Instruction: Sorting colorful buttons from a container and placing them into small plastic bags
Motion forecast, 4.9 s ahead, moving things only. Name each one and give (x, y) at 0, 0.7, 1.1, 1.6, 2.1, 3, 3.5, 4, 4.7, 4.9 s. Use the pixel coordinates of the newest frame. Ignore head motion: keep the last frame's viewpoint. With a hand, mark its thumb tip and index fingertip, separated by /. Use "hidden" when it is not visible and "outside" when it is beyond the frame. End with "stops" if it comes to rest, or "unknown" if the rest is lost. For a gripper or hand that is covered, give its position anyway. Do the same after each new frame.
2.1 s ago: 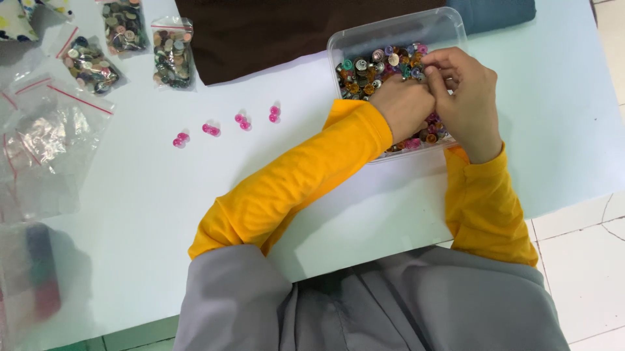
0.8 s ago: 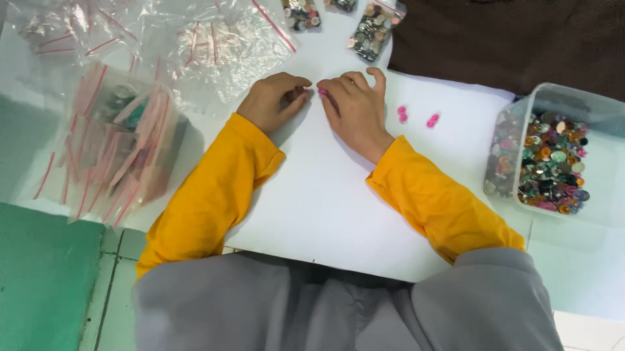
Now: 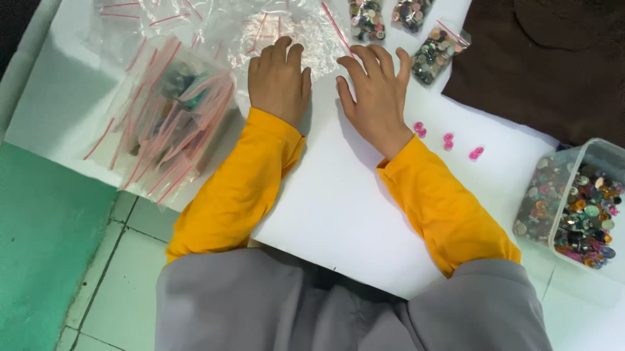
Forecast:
small clear zip bag: hidden hidden hidden (346, 107) (371, 139) (380, 134) (374, 137) (373, 136) (332, 93) (328, 85)
left hand: (308, 71)/(302, 50) (295, 63)/(297, 64) (308, 59)/(303, 44) (358, 79)/(372, 75) (378, 145)/(392, 138) (375, 124)/(368, 123) (374, 129)/(366, 127) (372, 133)/(383, 124) (327, 61)/(355, 72) (315, 52)/(347, 55)
right hand: (342, 75)/(340, 61) (318, 62)/(313, 65) (326, 52)/(322, 50) (353, 126)/(349, 126) (384, 126)/(385, 124) (386, 123)/(394, 115) (381, 128)/(386, 130) (377, 135)/(378, 136) (374, 119)/(377, 94) (366, 119)/(358, 101)

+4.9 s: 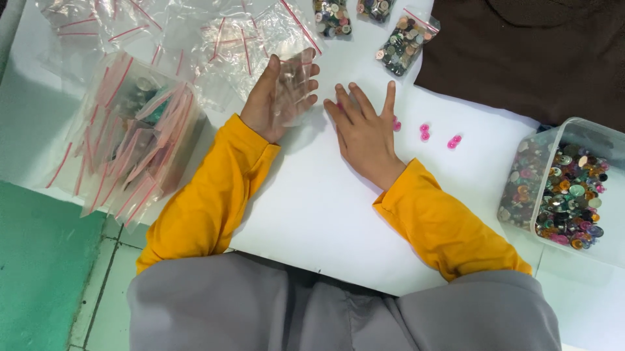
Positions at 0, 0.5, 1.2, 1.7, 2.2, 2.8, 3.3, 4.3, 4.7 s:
small clear zip bag: (293, 90) (301, 95) (313, 106) (336, 144) (317, 104) (340, 139) (340, 111) (394, 114) (388, 105)
pair of pink buttons: (339, 102) (347, 107) (359, 114) (335, 149) (317, 127) (333, 154) hidden hidden hidden
left hand: (273, 58)/(310, 57) (284, 65)/(321, 64) (305, 80)/(342, 82) (342, 132)/(365, 127) (297, 82)/(335, 73) (335, 126)/(362, 121) (330, 81)/(360, 85) (392, 89)/(414, 95) (384, 76)/(411, 79)
right hand: (338, 120)/(327, 102) (355, 109)/(344, 104) (362, 114)/(357, 107) (362, 128)/(351, 121) (368, 125)/(355, 112) (360, 120)/(358, 103) (401, 124)/(398, 105) (449, 116)/(450, 102) (426, 131)/(427, 133)

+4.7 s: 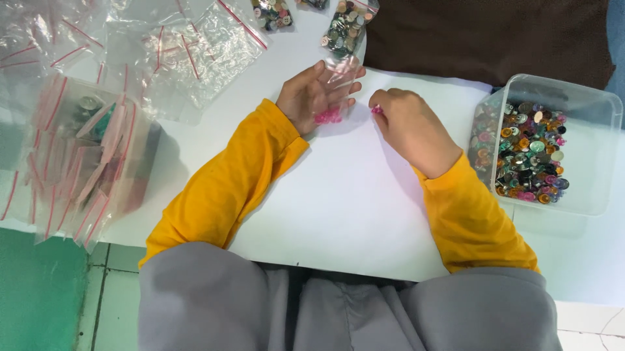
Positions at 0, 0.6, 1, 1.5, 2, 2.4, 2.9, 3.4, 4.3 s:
small clear zip bag: (335, 92) (349, 117) (334, 91) (347, 119) (335, 94) (379, 72) (366, 67) (354, 72) (360, 66)
pair of pink buttons: (411, 116) (411, 116) (392, 112) (356, 103) hidden hidden hidden hidden hidden
left hand: (323, 64)/(354, 63) (344, 102)/(373, 97) (319, 61)/(353, 62) (347, 108)/(371, 107) (314, 61)/(357, 66) (361, 107)/(364, 87) (354, 104)/(355, 86) (346, 100)/(346, 87) (350, 90)/(346, 85)
right hand: (378, 113)/(378, 114) (380, 98)/(375, 85) (413, 121)/(405, 112) (364, 104)/(361, 100) (338, 107)/(343, 94) (367, 84)/(375, 92) (359, 97)/(361, 93) (373, 100)/(362, 86) (357, 104)/(358, 88)

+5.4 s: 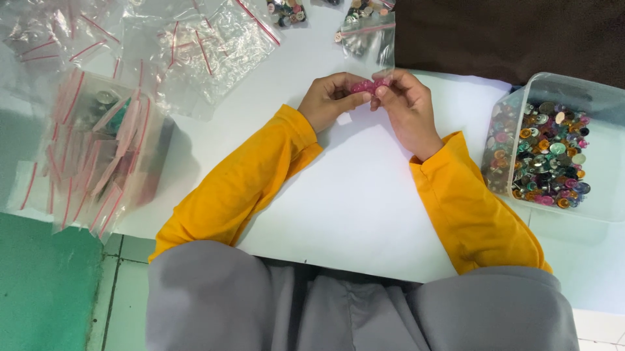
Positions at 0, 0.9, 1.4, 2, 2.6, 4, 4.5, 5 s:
small clear zip bag: (370, 59) (380, 61) (370, 68) (375, 70) (384, 61) (389, 65) (386, 67) (392, 68)
left hand: (369, 98)/(369, 87) (369, 105)/(368, 95) (368, 108)/(363, 104) (368, 105)/(365, 99) (375, 101)/(371, 93) stops
right hand: (378, 88)/(377, 79) (373, 94)/(373, 86) (369, 97)/(369, 94) (376, 91)/(372, 91) (379, 87)/(378, 82) (382, 88)/(379, 85) (378, 90)/(375, 88) (377, 89)/(376, 93)

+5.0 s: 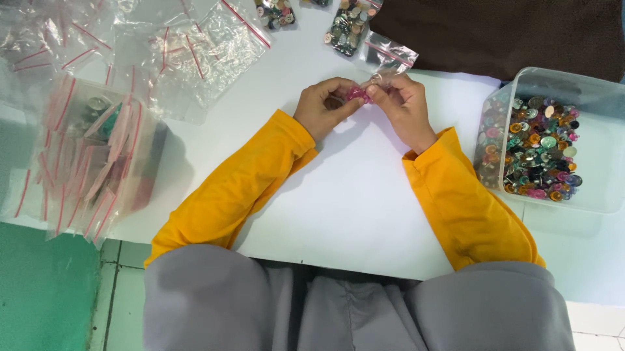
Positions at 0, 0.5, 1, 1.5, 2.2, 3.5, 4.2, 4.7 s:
left hand: (363, 103)/(361, 90) (359, 93)/(361, 85) (351, 87)/(352, 87) (346, 78)/(352, 80) (357, 94)/(353, 92) (352, 107)/(356, 100) (359, 99)/(359, 91) (357, 93)/(360, 92)
right hand: (368, 88)/(367, 91) (375, 82)/(369, 77) (372, 86)/(370, 82) (369, 93)/(371, 82) (372, 88)/(375, 87) stops

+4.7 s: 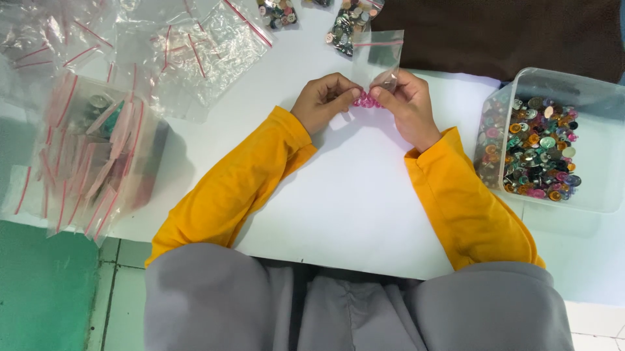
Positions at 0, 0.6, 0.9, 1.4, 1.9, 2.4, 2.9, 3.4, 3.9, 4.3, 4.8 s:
small clear zip bag: (375, 66) (373, 65) (371, 65) (363, 111) (359, 139) (352, 152) (354, 157) (322, 159) (150, 165) (31, 83) (60, 98)
left hand: (358, 93)/(361, 92) (363, 103)/(361, 89) (365, 103)/(361, 87) (368, 124)/(362, 114) (353, 116)/(356, 107) (345, 129)/(342, 132) (347, 134)/(342, 136) (321, 141)/(321, 141) (133, 172)/(118, 186) (18, 131)/outside (48, 111)/(45, 102)
right hand: (370, 88)/(374, 88) (376, 82)/(372, 83) (368, 89)/(370, 85) (374, 106)/(373, 103) (370, 120)/(363, 129) (375, 136)/(372, 150) (377, 135)/(374, 150) (338, 138)/(336, 144) (141, 167)/(150, 160) (36, 70)/(14, 48) (67, 89)/(51, 94)

